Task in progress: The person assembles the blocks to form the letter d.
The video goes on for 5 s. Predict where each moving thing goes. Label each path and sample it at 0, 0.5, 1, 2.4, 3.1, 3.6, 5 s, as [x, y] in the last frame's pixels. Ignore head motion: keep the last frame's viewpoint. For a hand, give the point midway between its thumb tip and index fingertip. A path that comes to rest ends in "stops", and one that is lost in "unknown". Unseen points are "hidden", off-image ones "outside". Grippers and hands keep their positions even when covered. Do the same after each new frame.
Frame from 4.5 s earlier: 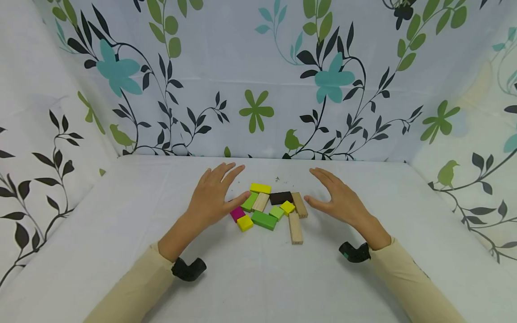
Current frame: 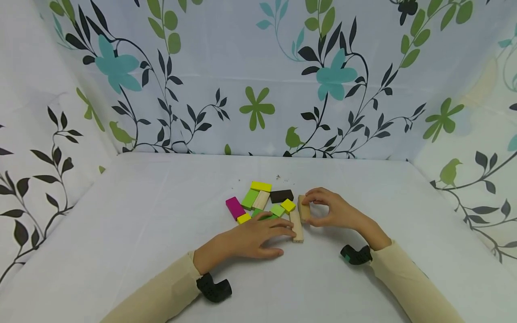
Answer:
long tan wooden block: [305, 209] [304, 216] [307, 220] [309, 246] [303, 260] stops
right hand: [301, 213] [300, 219] [304, 225] [306, 252] [301, 266] [298, 266] [294, 238]

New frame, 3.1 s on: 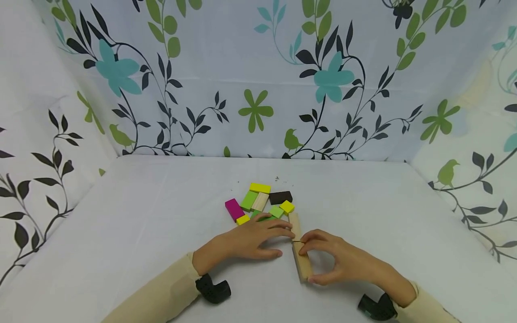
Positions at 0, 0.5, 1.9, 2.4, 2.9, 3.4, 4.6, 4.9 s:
right hand: [300, 266] [297, 266] [293, 238] [291, 221] [290, 210] [285, 209] [281, 205] [280, 204]

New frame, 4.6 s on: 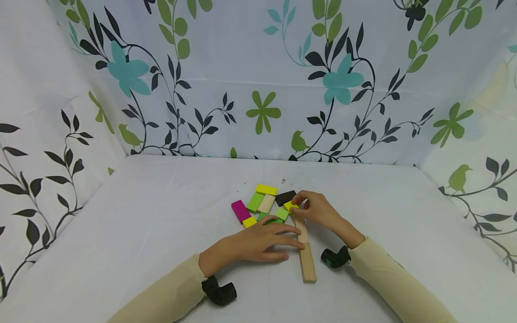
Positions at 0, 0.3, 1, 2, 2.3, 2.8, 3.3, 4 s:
dark brown block: [285, 197] [285, 197] [285, 197] [286, 197] [286, 197] [289, 195] [293, 193] [296, 198]
right hand: [287, 207] [287, 207] [290, 201] [289, 195] [288, 197] [290, 197] [294, 195] [295, 199]

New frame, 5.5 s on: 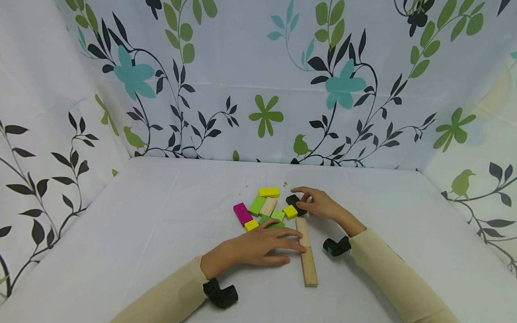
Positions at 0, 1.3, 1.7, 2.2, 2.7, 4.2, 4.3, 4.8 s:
right hand: [290, 198] [294, 201] [294, 202] [294, 201] [297, 206] [298, 221] stops

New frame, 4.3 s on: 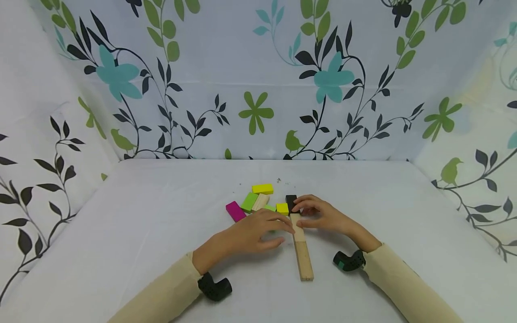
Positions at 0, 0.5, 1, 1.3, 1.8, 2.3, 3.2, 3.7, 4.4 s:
long green block: [260, 219] [260, 219] [267, 223] [267, 225] [267, 231] [269, 232] [274, 235] [274, 240] [277, 250]
left hand: [284, 237] [280, 220] [272, 225] [270, 227] [272, 234] [267, 231] [271, 236] [271, 241] [274, 250]

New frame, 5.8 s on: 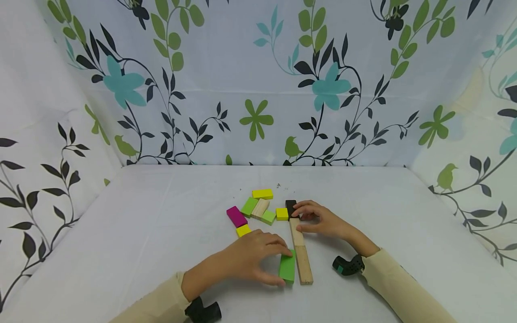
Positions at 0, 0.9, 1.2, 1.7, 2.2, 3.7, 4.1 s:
long green block: [287, 266] [305, 294] [306, 299] stops
left hand: [283, 269] [301, 296] [303, 301] [304, 305] [302, 306] [287, 262] [275, 247]

